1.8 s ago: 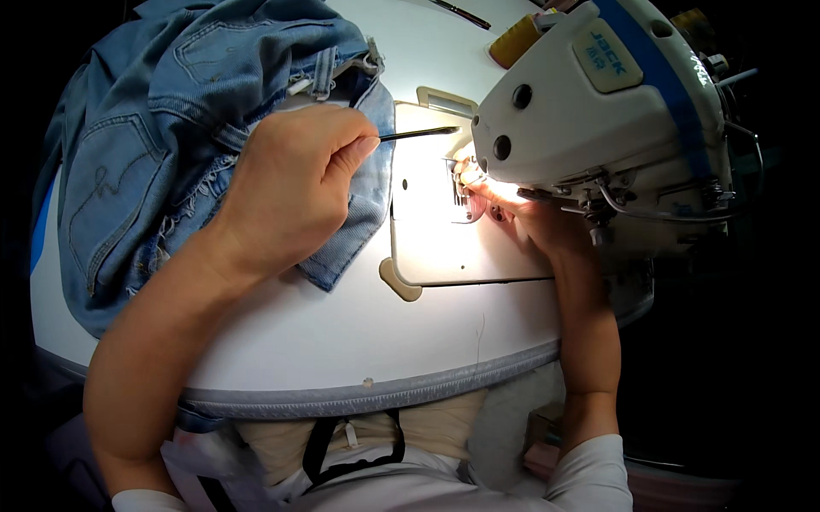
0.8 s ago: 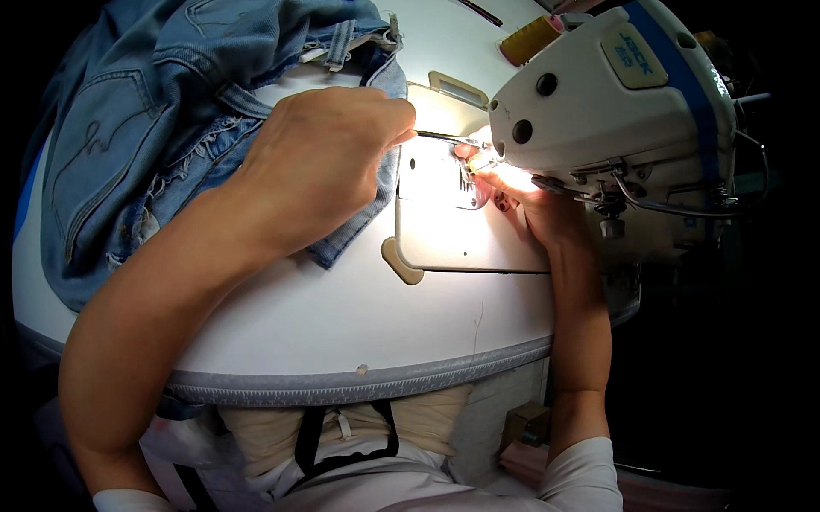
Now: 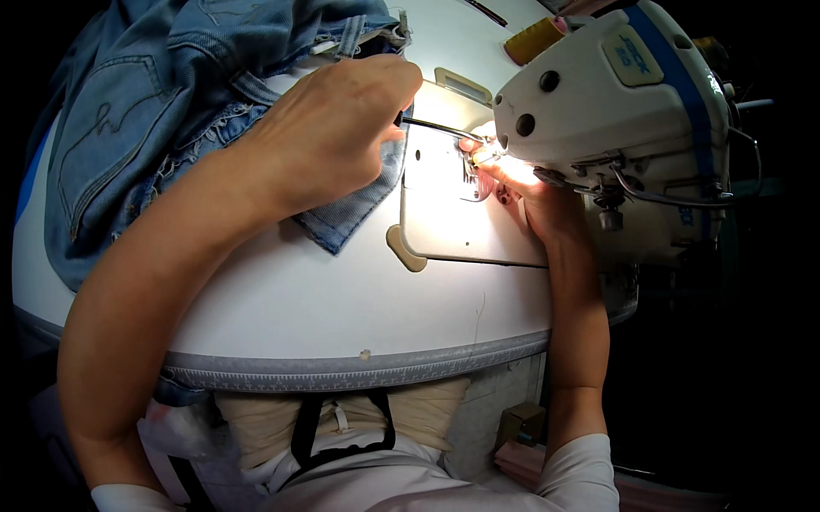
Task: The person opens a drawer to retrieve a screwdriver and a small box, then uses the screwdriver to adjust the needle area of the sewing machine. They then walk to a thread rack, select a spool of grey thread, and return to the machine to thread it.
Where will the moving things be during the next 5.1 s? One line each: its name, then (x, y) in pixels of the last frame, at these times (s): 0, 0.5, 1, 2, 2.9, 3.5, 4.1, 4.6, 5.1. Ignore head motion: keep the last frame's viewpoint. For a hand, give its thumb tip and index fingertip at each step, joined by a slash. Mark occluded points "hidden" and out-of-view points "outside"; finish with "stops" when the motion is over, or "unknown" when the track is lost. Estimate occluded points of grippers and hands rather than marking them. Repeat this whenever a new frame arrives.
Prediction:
left hand: (389, 122)/(385, 105) (389, 116)/(380, 107) (382, 121)/(380, 113) (392, 125)/(385, 107) (388, 122)/(377, 113) (387, 110)/(362, 107) (398, 126)/(368, 115) (397, 136)/(394, 143) (382, 130)/(412, 129)
right hand: (478, 161)/(462, 146) (481, 161)/(474, 149) (478, 175)/(480, 157) (480, 170)/(483, 149) (482, 162)/(469, 142) (481, 159)/(467, 149) (482, 157)/(487, 181) stops

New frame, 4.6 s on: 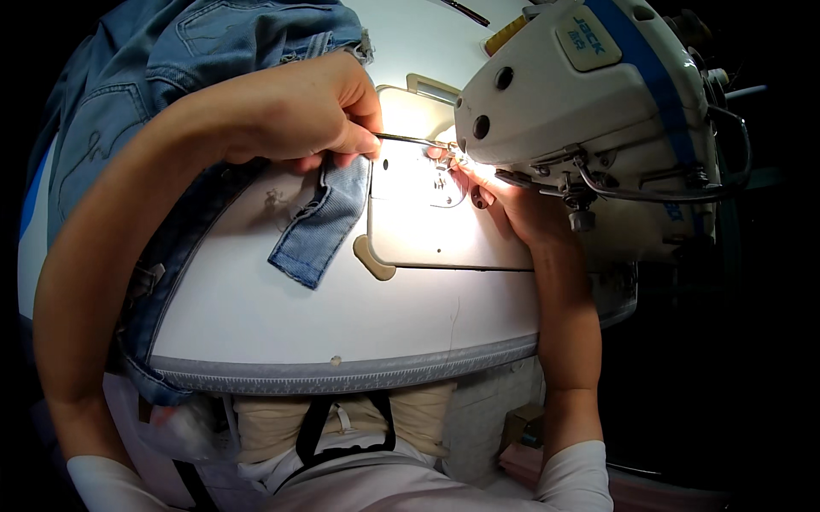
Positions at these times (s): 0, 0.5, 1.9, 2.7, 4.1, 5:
dark slim screwdriver: (392, 137) (391, 139) (393, 116) (403, 93) stops
left hand: (368, 149)/(368, 155) (355, 144)/(386, 139) (364, 124)/(381, 110) (384, 195)/(399, 166) (348, 186)/(335, 175) outside
right hand: (459, 163)/(465, 183) (460, 164)/(469, 187) (471, 249)/(476, 232) (418, 396)/(427, 379) (494, 339)/(500, 305) (570, 387)/(570, 376)

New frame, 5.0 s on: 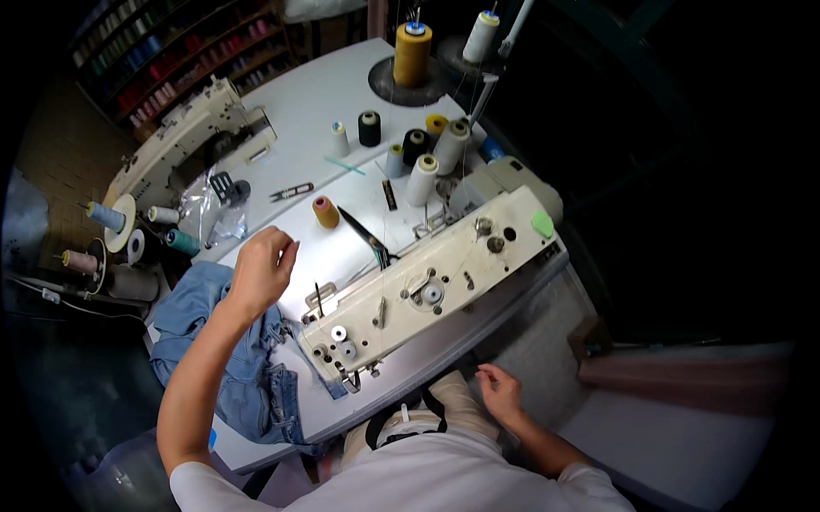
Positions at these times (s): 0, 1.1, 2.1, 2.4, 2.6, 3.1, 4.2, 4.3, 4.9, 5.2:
golden yellow thread spool: (411, 55) hidden (531, 134) (472, 132) (462, 136) (487, 130) (529, 116) (515, 106) (395, 55) (351, 25)
left hand: (296, 244)/(289, 248) (587, 114)/(571, 86) (474, 55)/(491, 45) (434, 75)/(454, 59) (435, 63)/(435, 55) (473, 76)/(469, 65) (542, 130)/(514, 127) (525, 118)/(501, 120) (395, 58)/(389, 68) (356, 25)/(341, 42)
right hand: (483, 373)/(482, 366) (543, 103)/(524, 75) (519, 134)/(521, 127) (463, 145)/(464, 130) (454, 149)/(454, 132) (477, 141)/(477, 126) (534, 121)/(516, 119) (523, 110)/(504, 108) (395, 64)/(386, 68) (373, 61)/(369, 64)

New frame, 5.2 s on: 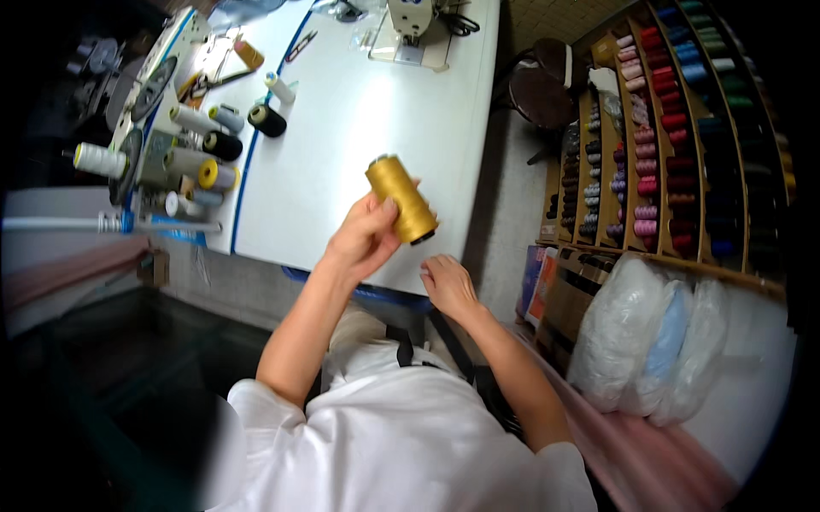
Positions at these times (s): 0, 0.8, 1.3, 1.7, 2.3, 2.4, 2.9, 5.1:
golden yellow thread spool: (401, 200) (344, 32) outside outside outside outside outside hidden
left hand: (390, 208)/(417, 191) (365, 39)/(337, 33) outside outside outside outside (398, 41)/(400, 34) (484, 145)/(480, 110)
right hand: (429, 279)/(428, 268) (462, 146)/(469, 95) (465, 132)/(463, 86) (467, 129)/(460, 86) (464, 133)/(465, 84) (462, 133)/(462, 82) (489, 119)/(490, 98) (534, 275)/(533, 278)

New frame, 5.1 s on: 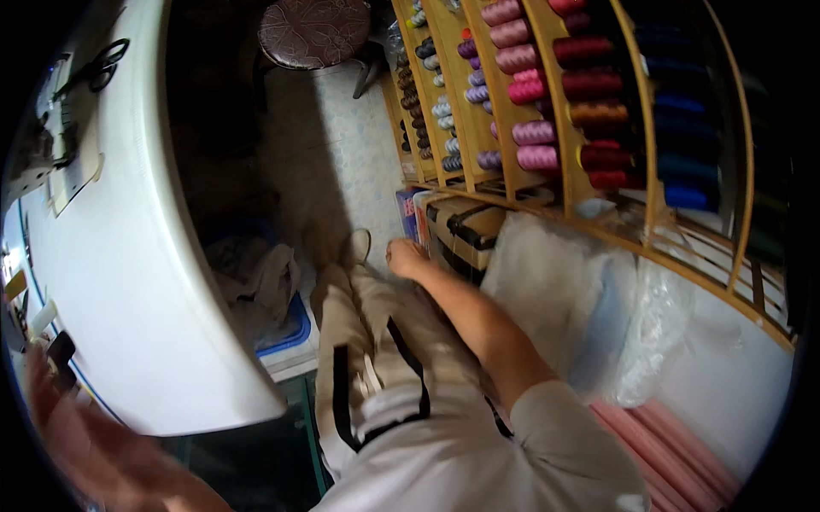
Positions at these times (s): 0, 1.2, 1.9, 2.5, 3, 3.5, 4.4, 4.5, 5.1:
grey thread cone with yellow core: hidden hidden (444, 7) (444, 7) (444, 7) (444, 3) (419, 7) (402, 3) (57, 300)
left hand: (130, 323)/(93, 280) (182, 277)/(174, 237) (189, 288)/(181, 240) (211, 322)/(205, 308) (212, 342)/(209, 348) (219, 349)/(215, 350) (227, 229)/(212, 187) (227, 227)/(212, 185) (61, 405)/(33, 367)
right hand: (393, 258)/(396, 259) (439, 174)/(449, 175) (441, 179)/(438, 185) (412, 63)/(411, 66) (420, 10)/outside (430, 6)/(436, 3) outside outside unknown

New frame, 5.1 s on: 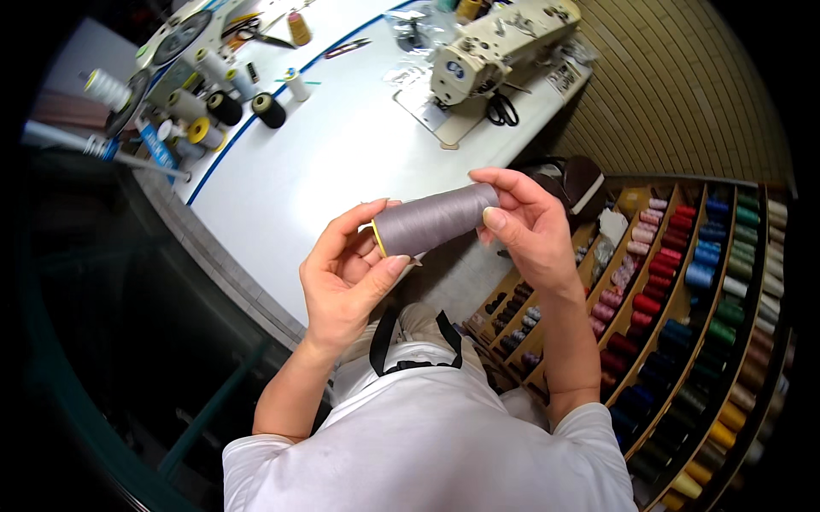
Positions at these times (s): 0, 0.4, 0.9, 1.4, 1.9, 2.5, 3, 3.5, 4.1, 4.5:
grey thread cone with yellow core: (433, 220) (414, 262) (413, 267) (487, 289) (559, 274) (577, 276) (582, 270) stops
left hand: (404, 262)/(385, 201) (402, 319)/(383, 299) (403, 309)/(405, 308) (453, 295)/(452, 296) (448, 307)/(448, 307) (430, 309)/(429, 312) (433, 308)/(431, 314) (452, 314)/(452, 317) (451, 318)/(450, 318) (446, 323)/(448, 324)
right hand: (488, 212)/(473, 171) (420, 286)/(396, 242) (422, 285)/(413, 261) (499, 297)/(480, 280) (555, 266)/(559, 272) (572, 268)/(571, 278) (572, 261)/(573, 269) (497, 319)/(499, 323) (543, 295)/(541, 298) (558, 287)/(553, 288)

